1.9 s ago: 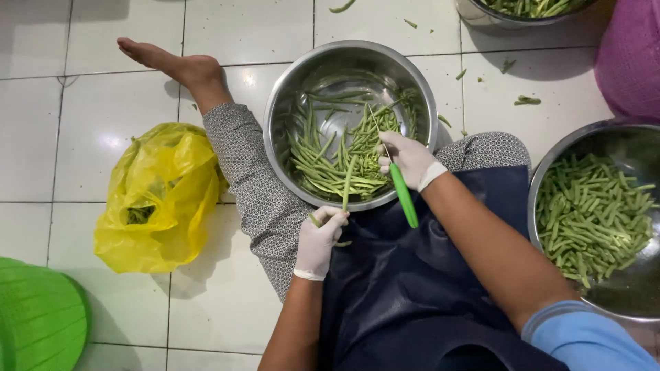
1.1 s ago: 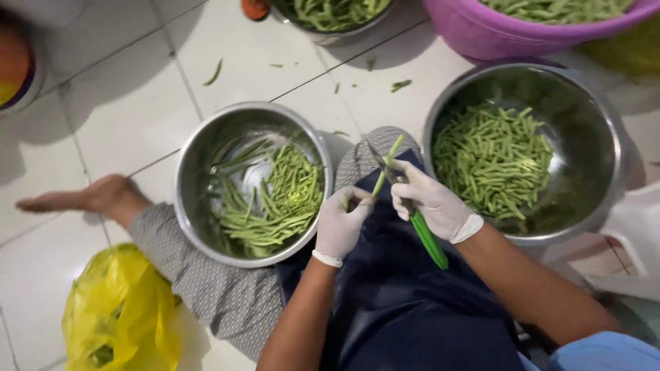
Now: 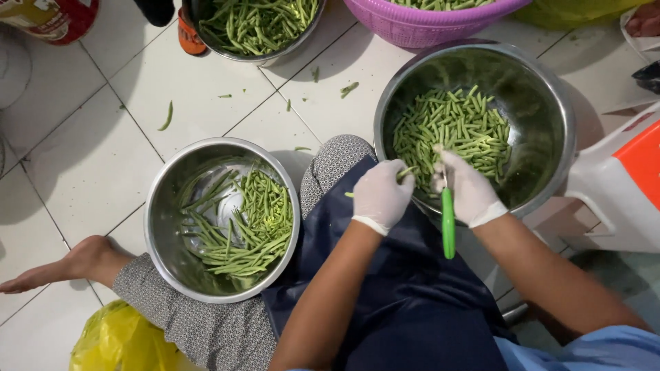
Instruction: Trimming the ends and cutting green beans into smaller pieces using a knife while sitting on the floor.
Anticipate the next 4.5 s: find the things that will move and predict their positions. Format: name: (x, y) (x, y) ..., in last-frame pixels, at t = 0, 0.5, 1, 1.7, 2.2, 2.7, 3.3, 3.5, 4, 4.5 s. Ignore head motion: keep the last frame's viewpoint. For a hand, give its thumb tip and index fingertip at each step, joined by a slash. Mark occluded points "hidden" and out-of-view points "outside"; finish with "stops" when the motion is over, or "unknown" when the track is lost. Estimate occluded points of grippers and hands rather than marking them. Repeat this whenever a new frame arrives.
green-handled knife: (447, 194) (432, 182) (308, 227) (266, 234) (302, 235) (366, 211) (417, 203) (444, 188) (435, 207) (437, 212)
green bean: hidden hidden (240, 269) (224, 286) (231, 273) (305, 201) (401, 176) (413, 178) (424, 179) (423, 179)
left hand: (410, 177)/(406, 180) (246, 239)/(234, 209) (232, 249)/(221, 238) (221, 263)/(212, 254) (226, 253)/(225, 251) (311, 234)/(311, 227) (390, 208)/(388, 203) (404, 199)/(403, 194) (419, 189)/(417, 183) (416, 177)/(411, 173)
right hand: (445, 154)/(434, 149) (430, 147)/(407, 149) (242, 242)/(224, 225) (216, 270)/(194, 262) (226, 254)/(210, 245) (322, 202)/(308, 179) (406, 186)/(403, 165) (448, 155)/(438, 141) (431, 186)/(430, 167) (437, 191)/(427, 169)

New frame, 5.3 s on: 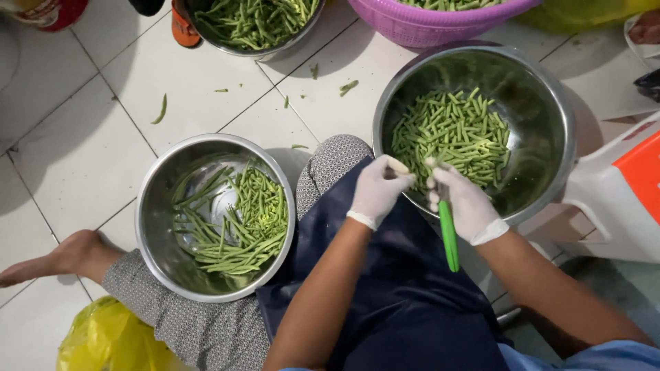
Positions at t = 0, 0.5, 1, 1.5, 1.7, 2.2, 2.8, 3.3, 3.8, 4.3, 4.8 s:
green-handled knife: (442, 204) (452, 179) (422, 159) stops
small clump of bean scraps: (349, 88) (349, 88) (349, 88) (330, 81) (331, 85) (277, 114) hidden hidden hidden hidden hidden
short green bean piece: (299, 146) (299, 146) (299, 146) (299, 146) (299, 146) (299, 146) (299, 146) (289, 142) (290, 128) hidden hidden
left hand: (411, 181)/(404, 171) (237, 211)/(232, 200) (170, 275)/(162, 261) (155, 316)/(148, 311) (162, 312)/(156, 305) (160, 305)/(153, 299) (157, 305)/(148, 299) (157, 306)/(147, 299) (154, 308)/(143, 299) (197, 207)/(198, 201) (223, 184)/(221, 182)
right hand: (435, 171)/(428, 162) (428, 169)/(438, 149) (353, 113)/(358, 93) (313, 90)/(310, 77) (313, 90)/(313, 83) (245, 124)/(247, 117) (281, 139)/(275, 139) (260, 139)/(255, 142) (261, 135)/(256, 131) (262, 114)/(259, 110) (412, 163)/(416, 140)

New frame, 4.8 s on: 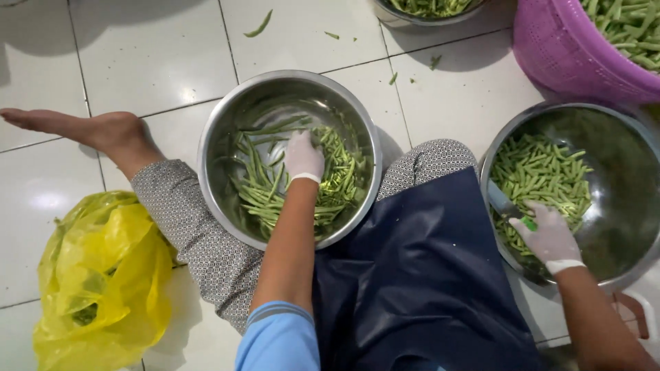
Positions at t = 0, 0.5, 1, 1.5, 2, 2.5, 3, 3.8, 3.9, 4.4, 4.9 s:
green-handled knife: (519, 215) (516, 209) (556, 188) (331, 223) (336, 221) (319, 225) (321, 218) (436, 222) (455, 221) (510, 252) (514, 240)
green bean: hidden hidden hidden hidden (293, 227) (291, 231) (290, 219) (413, 190) (440, 191) (516, 221) hidden
left hand: (316, 148)/(315, 146) (315, 174)/(313, 172) (303, 215)/(302, 206) (301, 225)/(294, 219) (292, 226)/(286, 221) (293, 228)/(285, 222) (298, 231)/(290, 226) (405, 205)/(404, 204) (427, 203)/(427, 201) (509, 230)/(502, 224) (354, 180)/(352, 183)
right hand: (515, 223)/(527, 203) (509, 214)/(523, 203) (559, 192)/(571, 167) (300, 240)/(292, 197) (300, 223)/(295, 197) (293, 233)/(282, 204) (282, 210)/(286, 199) (432, 209)/(417, 177) (453, 217)/(445, 181) (523, 237)/(519, 219) (521, 221)/(505, 211)

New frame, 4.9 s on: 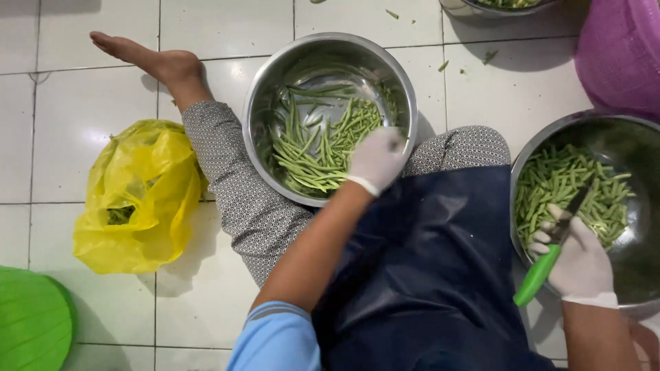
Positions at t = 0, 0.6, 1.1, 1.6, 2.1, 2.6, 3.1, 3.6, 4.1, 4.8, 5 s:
green-handled knife: (556, 242) (522, 218) (430, 188) (355, 187) (352, 191) (374, 192) (455, 203) (575, 250) (593, 238) (480, 189) (403, 168)
green bean: hidden hidden hidden (335, 175) (333, 178) (344, 165) (450, 156) hidden hidden hidden hidden
left hand: (404, 146)/(400, 149) (357, 147)/(358, 144) (359, 153)/(357, 148) (336, 173)/(331, 164) (339, 184)/(335, 176) (335, 165)/(339, 166) (431, 166)/(435, 160) (570, 221)/(566, 229) (435, 145)/(432, 149) (329, 136)/(329, 137) (333, 159)/(328, 158)
right hand: (572, 218)/(556, 206) (535, 197)/(514, 183) (415, 171)/(407, 148) (337, 178)/(330, 153) (329, 172)/(329, 164) (361, 170)/(345, 156) (445, 188)/(447, 155) (592, 230)/(583, 216) (613, 216)/(599, 217) (482, 161)/(467, 139) (388, 152)/(381, 132)

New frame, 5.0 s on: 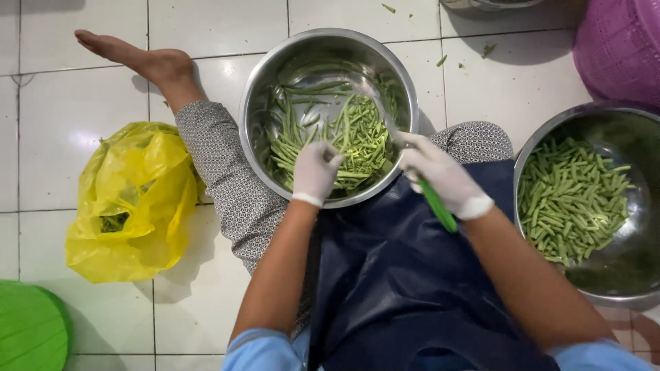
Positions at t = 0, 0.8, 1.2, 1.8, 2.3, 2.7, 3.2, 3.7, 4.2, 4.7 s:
green-handled knife: (417, 173) (365, 165) (385, 175) (551, 238) (638, 297) (601, 282) (602, 283) (585, 239) (496, 207) (410, 179)
green bean: (345, 136) (336, 170) (342, 168) (561, 199) (609, 235) (587, 263) hidden hidden hidden hidden
left hand: (341, 160)/(336, 159) (333, 198)/(324, 197) (340, 197)/(332, 196) (522, 219)/(519, 219) (581, 246)/(586, 241) (591, 247)/(592, 241) (580, 252)/(584, 249) (350, 126)/(349, 117) (378, 151)/(376, 150) (368, 179)/(370, 177)
right hand: (402, 157)/(394, 135) (340, 131)/(347, 133) (369, 145)/(358, 138) (544, 221)/(549, 199) outside/(654, 239) (604, 259)/(611, 241) (621, 247)/(611, 248) (608, 215)/(582, 196) (504, 180)/(484, 163) (393, 165)/(389, 134)

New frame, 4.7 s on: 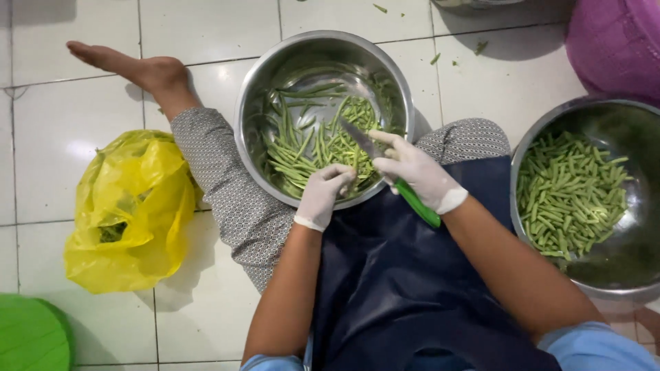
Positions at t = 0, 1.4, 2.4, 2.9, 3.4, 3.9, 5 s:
green-handled knife: (393, 176) (369, 171) (374, 178) (463, 201) (606, 247) (581, 259) (550, 226)
green bean: hidden hidden (330, 163) (442, 157) (585, 213) (583, 218) hidden
left hand: (354, 178)/(356, 175) (321, 169)/(321, 165) (334, 179)/(332, 178) (423, 184)/(421, 186) (558, 221)/(555, 223) (577, 221)/(569, 218) (315, 148)/(306, 150)
right hand: (375, 163)/(370, 132) (350, 152)/(345, 131) (359, 146)/(348, 145) (456, 178)/(447, 154) (633, 223)/(619, 203) (592, 238)/(584, 213) (568, 201)/(547, 186)

